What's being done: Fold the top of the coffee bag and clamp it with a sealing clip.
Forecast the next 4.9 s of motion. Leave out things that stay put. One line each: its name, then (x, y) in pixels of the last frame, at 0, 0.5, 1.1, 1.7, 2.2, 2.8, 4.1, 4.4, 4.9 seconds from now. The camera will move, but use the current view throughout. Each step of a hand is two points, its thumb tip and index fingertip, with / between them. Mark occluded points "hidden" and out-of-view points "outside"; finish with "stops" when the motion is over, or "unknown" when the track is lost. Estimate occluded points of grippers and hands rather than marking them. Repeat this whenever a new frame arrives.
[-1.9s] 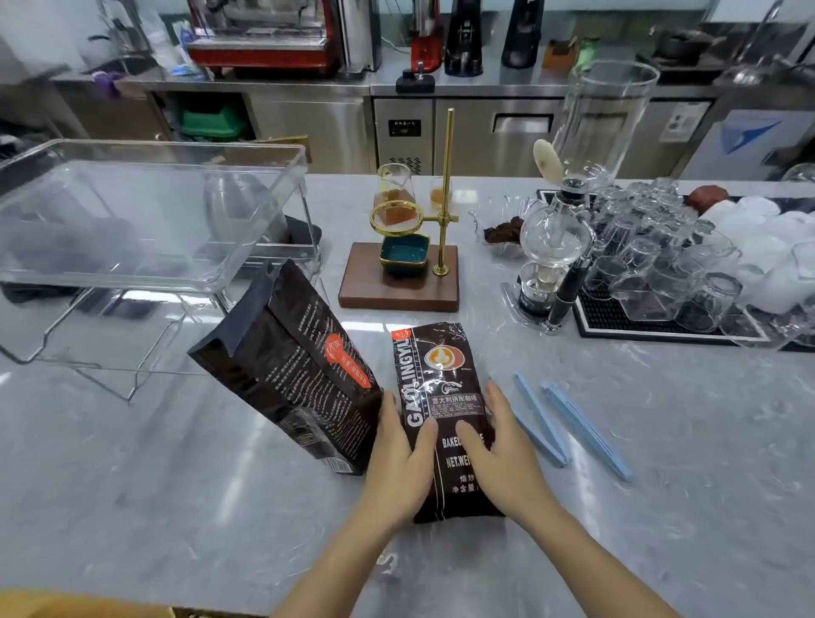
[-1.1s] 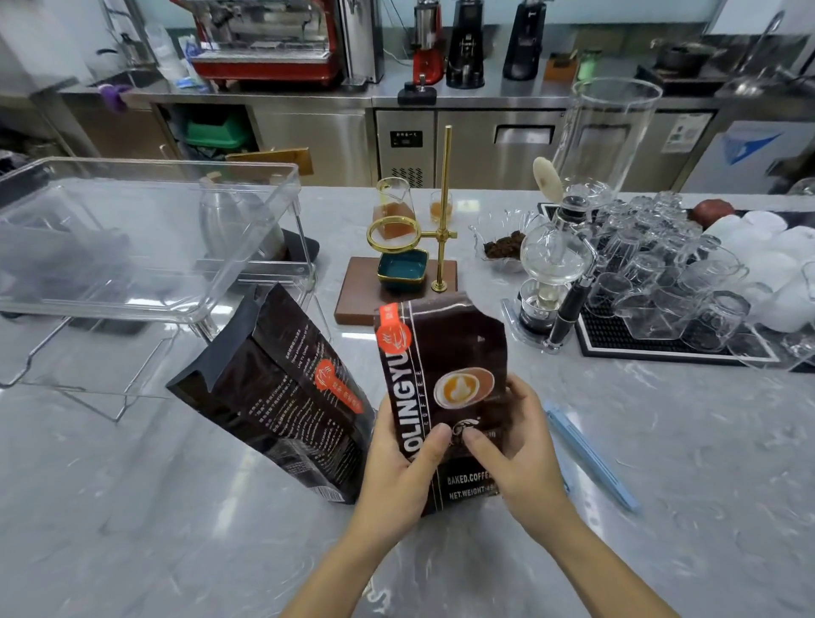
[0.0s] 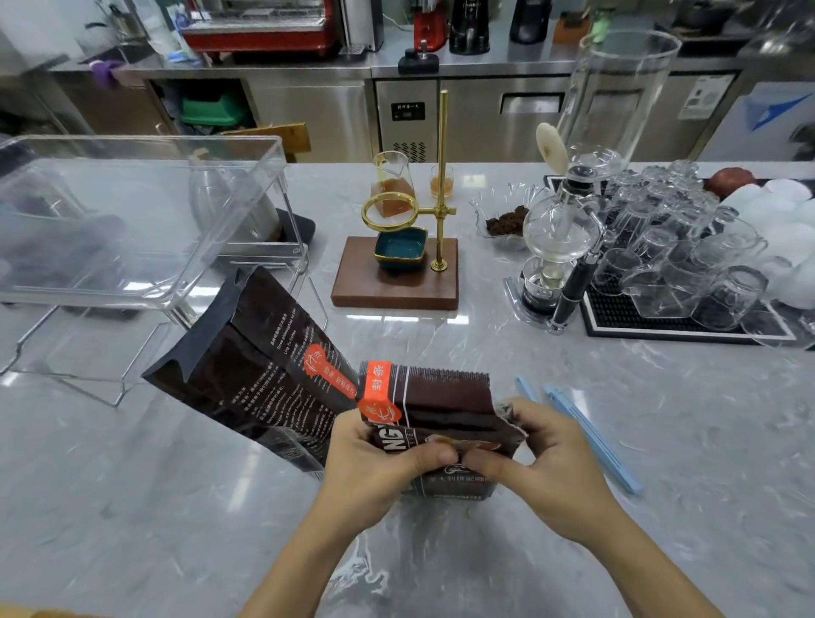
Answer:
dark brown coffee bag with cut corner: (436, 431) (435, 439) (440, 437) (443, 418) (442, 414) (450, 415) (452, 426) (456, 451) (459, 465)
left hand: (454, 440)/(445, 403) (446, 438)/(438, 404) (438, 406)/(438, 390) (420, 364)/(433, 361) (417, 362)/(435, 354) (418, 364)/(433, 337) (416, 382)/(429, 368) (413, 400)/(429, 380) (387, 407)/(421, 416)
right hand: (466, 456)/(467, 420) (470, 441)/(461, 417) (471, 410)/(466, 405) (461, 373)/(456, 361) (458, 369)/(453, 370) (482, 360)/(467, 341) (496, 388)/(472, 381) (490, 384)/(475, 367) (514, 395)/(484, 393)

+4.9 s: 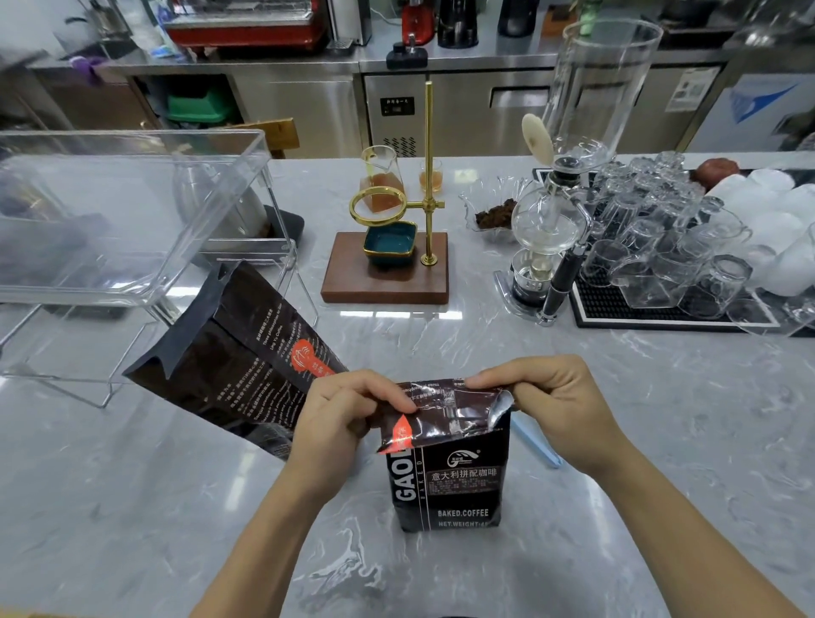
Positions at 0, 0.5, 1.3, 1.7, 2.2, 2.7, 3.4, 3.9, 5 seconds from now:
dark brown coffee bag with cut corner: (448, 456) (445, 460) (445, 468) (448, 465) (483, 444) (460, 461) (444, 466) (456, 472) (457, 473)
light blue sealing clip: (534, 440) (534, 440) (534, 440) (534, 440) (534, 440) (534, 440) (534, 440) (534, 440) (523, 405)
left hand: (376, 400)/(410, 409) (433, 408)/(411, 381) (439, 405)/(439, 403) (399, 384)/(430, 387) (411, 367)/(421, 364) (458, 404)/(459, 394) (443, 424)/(442, 418) (455, 427)/(450, 426) (454, 425)/(453, 430)
right hand: (503, 387)/(472, 384) (466, 396)/(465, 392) (447, 393)/(447, 408) (473, 394)/(453, 399) (526, 373)/(521, 381) (493, 397)/(484, 398) (473, 412)/(462, 404) (490, 409)/(491, 423) (526, 423)/(524, 421)

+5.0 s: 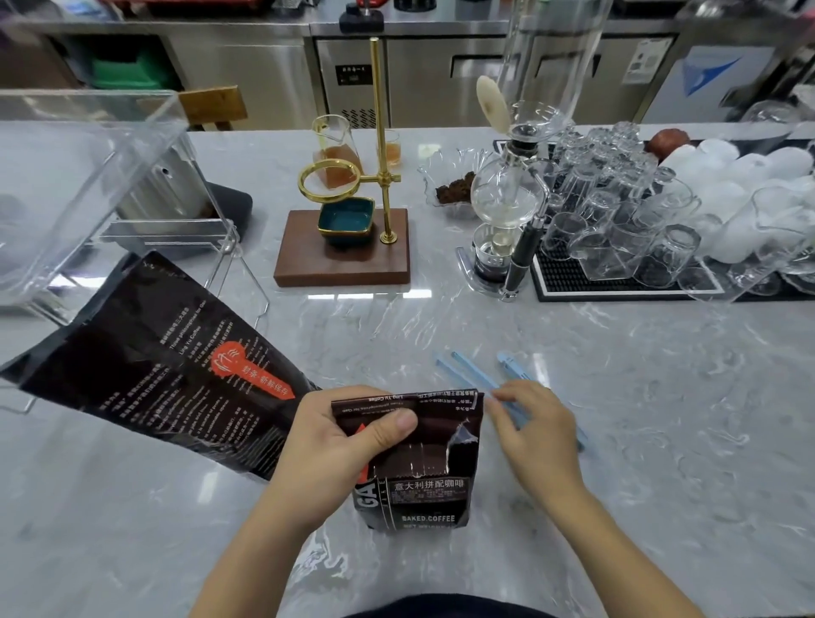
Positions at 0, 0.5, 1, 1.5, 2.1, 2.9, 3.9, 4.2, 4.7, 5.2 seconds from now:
dark brown coffee bag with cut corner: (416, 461) (416, 458) (416, 461) (413, 463) (411, 467) (407, 468) (408, 475) (412, 482) stops
light blue sealing clip: (484, 385) (463, 363) (444, 379) (422, 395) (413, 401) (401, 395) (415, 409) (425, 418) (430, 418) (429, 428)
left hand: (412, 412)/(412, 416) (409, 408)/(412, 410) (409, 407)/(417, 399) (415, 403)/(423, 381) (424, 421)/(409, 389) (410, 408)/(403, 392) (368, 411)/(373, 393) (377, 417)/(378, 402) (356, 396)/(377, 387) (362, 431)/(373, 414)
right hand: (489, 400)/(487, 399) (498, 388)/(494, 382) (474, 396)/(466, 385) (451, 403)/(448, 362) (426, 406)/(425, 351) (413, 406)/(420, 368) (432, 416)/(450, 393) (436, 428)/(453, 391) (440, 430)/(442, 397) (448, 443)/(443, 410)

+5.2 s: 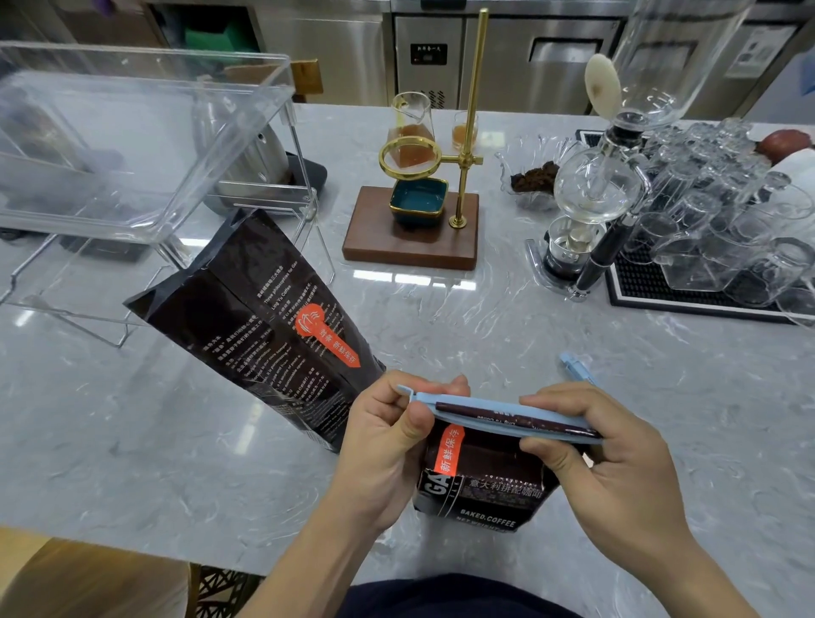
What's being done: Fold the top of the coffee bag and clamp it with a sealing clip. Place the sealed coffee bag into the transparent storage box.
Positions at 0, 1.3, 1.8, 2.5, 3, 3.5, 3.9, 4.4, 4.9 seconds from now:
dark brown coffee bag with cut corner: (486, 469) (483, 459) (484, 457) (485, 466) (479, 460) (485, 514) (394, 554) (83, 515) (9, 358)
light blue sealing clip: (502, 415) (486, 380) (486, 371) (493, 369) (463, 345) (441, 385) (361, 400) (109, 360) (38, 232)
left hand: (446, 407)/(450, 392) (473, 388)/(456, 372) (464, 383)/(470, 374) (474, 430)/(471, 409) (479, 462)/(464, 437) (482, 533)/(455, 498) (381, 582)/(364, 537) (12, 548)/(55, 497) outside
right hand: (525, 433)/(522, 399) (505, 383)/(501, 370) (507, 366)/(502, 364) (499, 451)/(507, 408) (485, 462)/(496, 421) (500, 543)/(494, 468) (398, 606)/(413, 512) (41, 576)/(108, 466) outside/(27, 332)

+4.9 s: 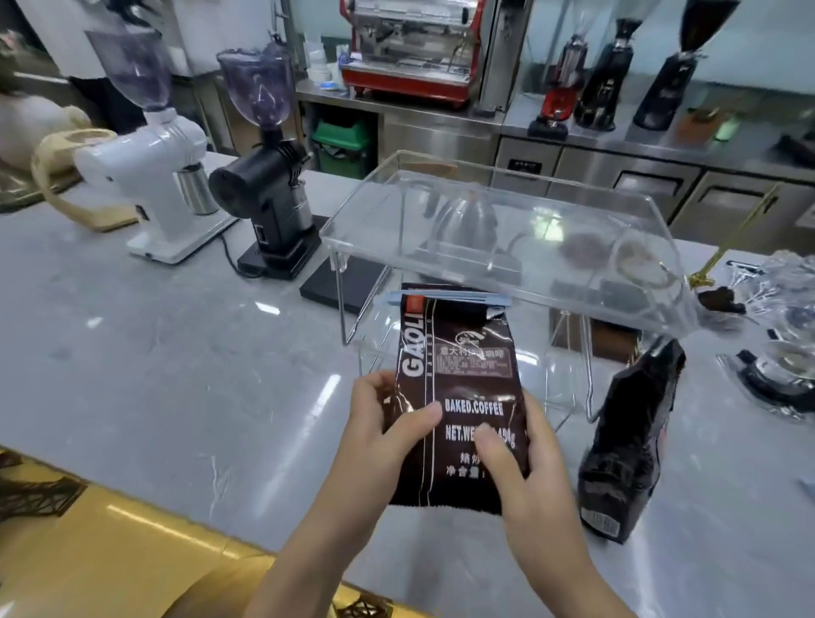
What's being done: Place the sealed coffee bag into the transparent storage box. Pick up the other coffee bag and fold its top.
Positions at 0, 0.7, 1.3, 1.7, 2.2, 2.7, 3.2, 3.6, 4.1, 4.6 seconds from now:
dark brown coffee bag with cut corner: (458, 401) (448, 285) (437, 291) (440, 292) (429, 301) stops
dark brown coffee bag with open top: (630, 440) (630, 440) (630, 440) (630, 440) (630, 440) (630, 440) (649, 432) (629, 434) (669, 431) (723, 455)
light blue sealing clip: (448, 297) (458, 243) (452, 251) stops
left hand: (436, 412)/(409, 375) (444, 289)/(444, 271) (424, 286)/(426, 254) (423, 286)/(425, 270) (434, 328)/(448, 321) (540, 422)/(551, 429) (698, 443)/(673, 401) (728, 481)/(715, 436) (726, 437)/(736, 421) (769, 409)/(792, 407)
right hand: (474, 434)/(484, 383) (456, 298)/(451, 301) (439, 296)/(442, 305) (441, 300)/(446, 289) (473, 360)/(463, 347) (600, 500)/(596, 488) (693, 488)/(701, 462) (699, 465)/(726, 427) (749, 446)/(771, 403) (811, 443)/(799, 417)

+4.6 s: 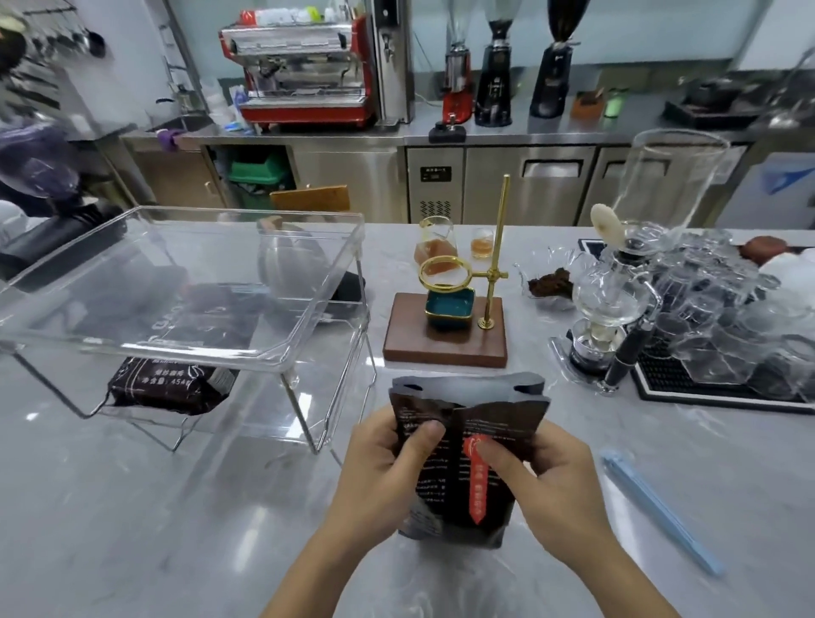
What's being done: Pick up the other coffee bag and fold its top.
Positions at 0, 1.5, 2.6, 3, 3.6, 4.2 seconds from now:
dark brown coffee bag with open top: (463, 459) (457, 463) (469, 481) (458, 502) (456, 509) (459, 502)
left hand: (438, 416)/(453, 411) (443, 411)/(429, 366) (455, 427)/(453, 440) (442, 431)/(444, 461) (432, 425)/(444, 454) (432, 424)/(449, 437)
right hand: (478, 444)/(476, 416) (475, 423)/(482, 386) (482, 423)/(474, 414) (486, 444)/(477, 456) (484, 444)/(467, 438) (489, 436)/(472, 436)

